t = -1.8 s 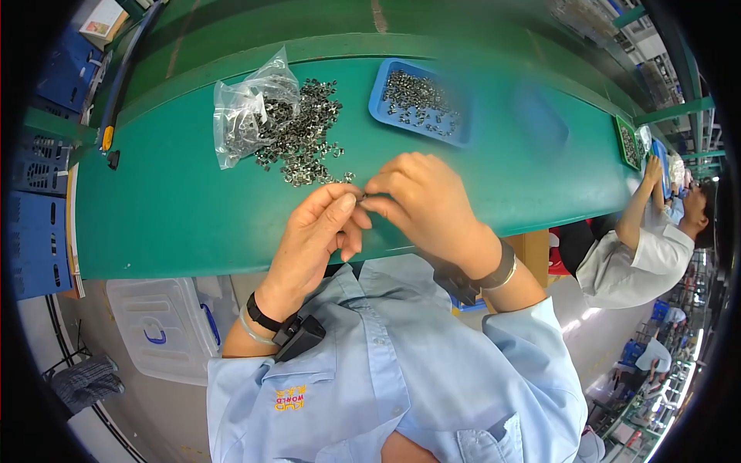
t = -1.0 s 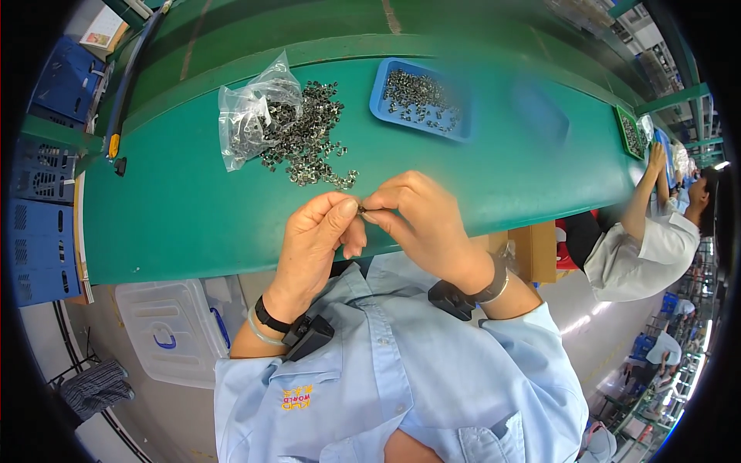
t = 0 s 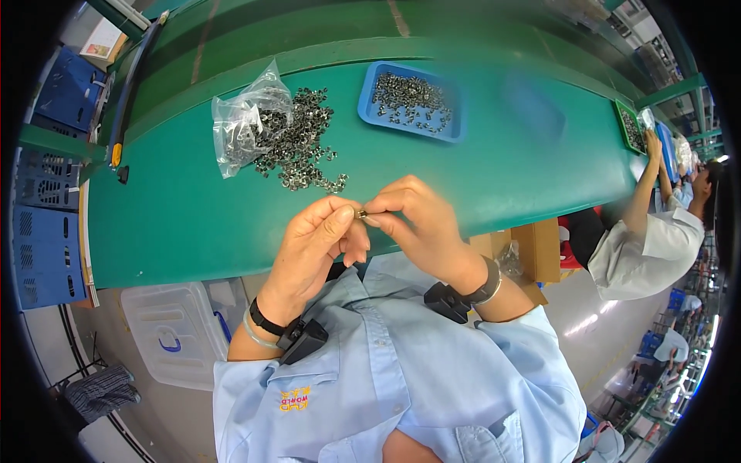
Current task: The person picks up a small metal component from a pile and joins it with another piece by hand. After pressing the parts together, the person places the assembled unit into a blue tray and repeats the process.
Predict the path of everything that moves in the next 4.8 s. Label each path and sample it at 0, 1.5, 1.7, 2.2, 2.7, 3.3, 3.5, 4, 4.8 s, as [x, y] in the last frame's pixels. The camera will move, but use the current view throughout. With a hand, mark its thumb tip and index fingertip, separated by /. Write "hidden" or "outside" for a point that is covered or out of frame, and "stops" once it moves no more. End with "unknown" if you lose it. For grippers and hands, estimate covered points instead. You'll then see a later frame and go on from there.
small metal component: [360, 214] [344, 238] [341, 239] [347, 228] [342, 239] hidden hidden hidden hidden
small metal component: hidden hidden hidden hidden hidden hidden hidden [301, 166] [337, 209]
left hand: [348, 208]/[358, 220] [329, 237]/[335, 241] [325, 235]/[331, 239] [326, 219]/[336, 233] [324, 225]/[333, 241] [271, 202]/[287, 204] [252, 196]/[266, 195] [273, 178]/[283, 180] [326, 200]/[340, 213]
right hand: [370, 221]/[372, 210] [351, 245]/[354, 235] [347, 246]/[349, 235] [351, 232]/[354, 225] [345, 242]/[351, 236] [377, 130]/[379, 125] [363, 120]/[361, 109] [310, 168]/[307, 158] [349, 217]/[348, 206]

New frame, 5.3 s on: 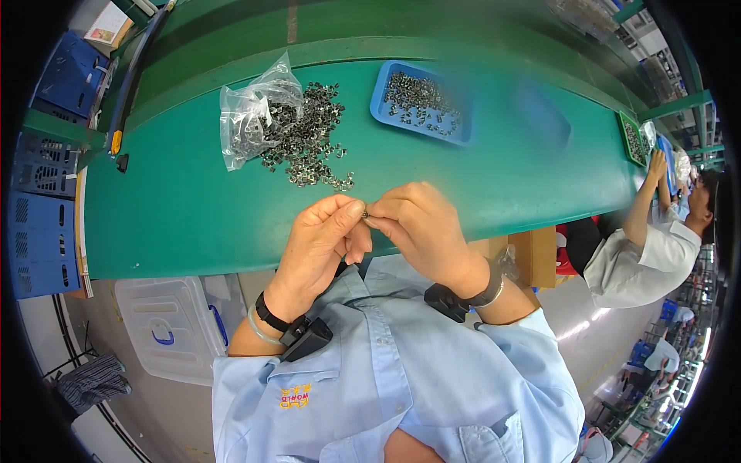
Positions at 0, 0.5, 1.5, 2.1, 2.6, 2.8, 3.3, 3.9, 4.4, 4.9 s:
small metal component: [366, 214] [382, 217] [400, 222] [402, 223] [402, 218] [400, 216] [385, 192] hidden hidden hidden
small metal component: hidden hidden hidden hidden hidden hidden hidden [286, 142] [320, 170] [390, 199]
left hand: [353, 201]/[366, 216] [371, 208]/[379, 218] [384, 211]/[394, 221] [391, 210]/[388, 226] [386, 201]/[389, 221] [387, 202]/[390, 222] [364, 189]/[374, 194] [240, 190]/[251, 186] [303, 174]/[316, 175] [376, 194]/[388, 200]
right hand: [374, 222]/[377, 213] [390, 224]/[392, 215] [405, 228]/[411, 216] [402, 228]/[406, 219] [402, 222]/[407, 216] [401, 219]/[407, 215] [399, 180]/[402, 179] [299, 142]/[295, 137] [331, 179]/[332, 163] [398, 204]/[402, 192]

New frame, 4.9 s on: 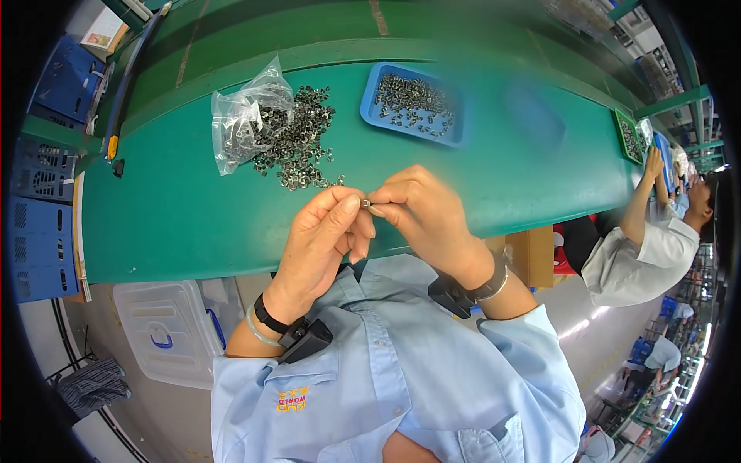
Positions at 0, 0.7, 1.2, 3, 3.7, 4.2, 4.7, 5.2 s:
small metal component: [366, 204] [379, 215] [391, 216] [638, 230] hidden hidden hidden hidden
left hand: [351, 199]/[364, 205] [363, 207]/[370, 213] [372, 207]/[381, 215] [644, 231]/[633, 238] [575, 223]/[562, 218] [517, 158]/[532, 134] [546, 102]/[554, 80] [583, 206]/[593, 186]
right hand: [375, 209]/[378, 196] [382, 224]/[388, 212] [394, 222]/[399, 212] [635, 248]/[634, 240] [618, 165]/[624, 157] [571, 75]/[570, 64] [594, 74]/[596, 65] [630, 125]/[632, 124]

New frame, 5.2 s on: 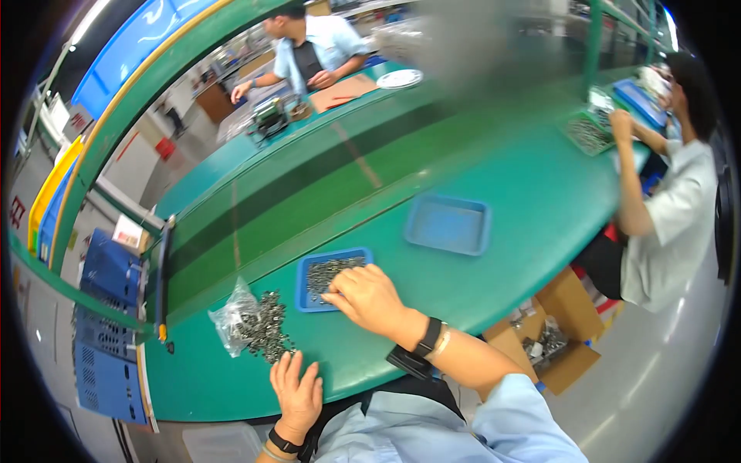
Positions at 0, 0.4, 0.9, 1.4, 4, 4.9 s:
left hand: [319, 382]/[317, 368] outside/[359, 460] outside outside unknown
right hand: [332, 299]/[339, 293] [460, 409]/[465, 399] [452, 441]/[451, 434] outside/[331, 461] unknown

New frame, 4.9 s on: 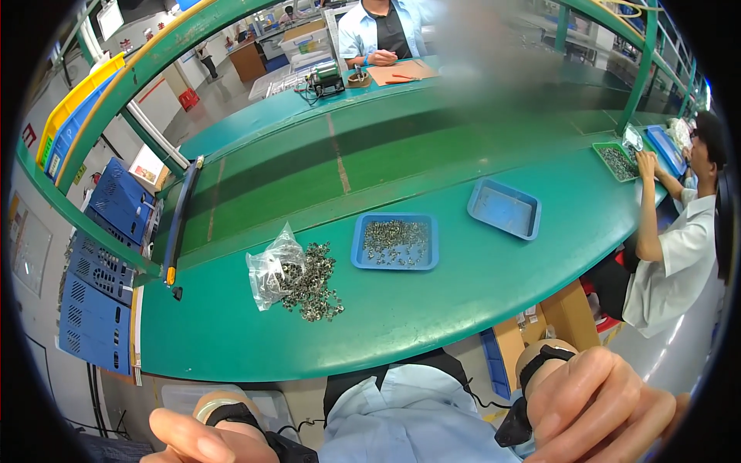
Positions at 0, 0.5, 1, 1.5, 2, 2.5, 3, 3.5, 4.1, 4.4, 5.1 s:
left hand: outside outside [169, 389]/[153, 375] [237, 321]/[234, 308] [246, 281]/[244, 268] [253, 301]/[253, 284] [287, 321]/[290, 298] [307, 304]/[311, 283] [326, 283]/[330, 270] [320, 279]/[325, 265] [311, 313]/[314, 298]

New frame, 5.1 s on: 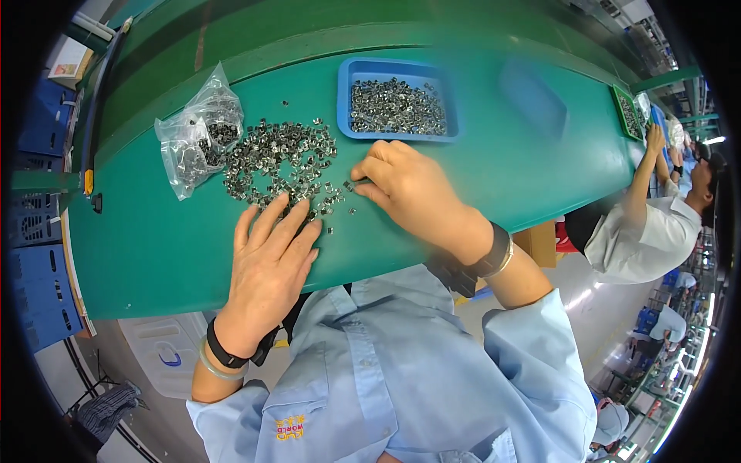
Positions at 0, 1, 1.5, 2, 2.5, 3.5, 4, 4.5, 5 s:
small metal component: [348, 185] hidden hidden [377, 343] [411, 380] [456, 408] [434, 427] [438, 409] [420, 398]
left hand: [306, 255]/[314, 225] [469, 265]/[475, 255] [572, 311]/[564, 305] [344, 353]/[374, 341] [394, 386]/[401, 374] [433, 421]/[447, 413] [413, 439]/[420, 427] [416, 426]/[422, 416] [401, 405]/[411, 401]
right hand: [364, 191]/[362, 176] [504, 279]/[509, 267] [581, 330]/[591, 312] [391, 342]/[396, 336] [421, 373]/[430, 375] [455, 401]/[469, 401] [434, 420]/[445, 419] [434, 401]/[444, 400] [418, 390]/[428, 385]

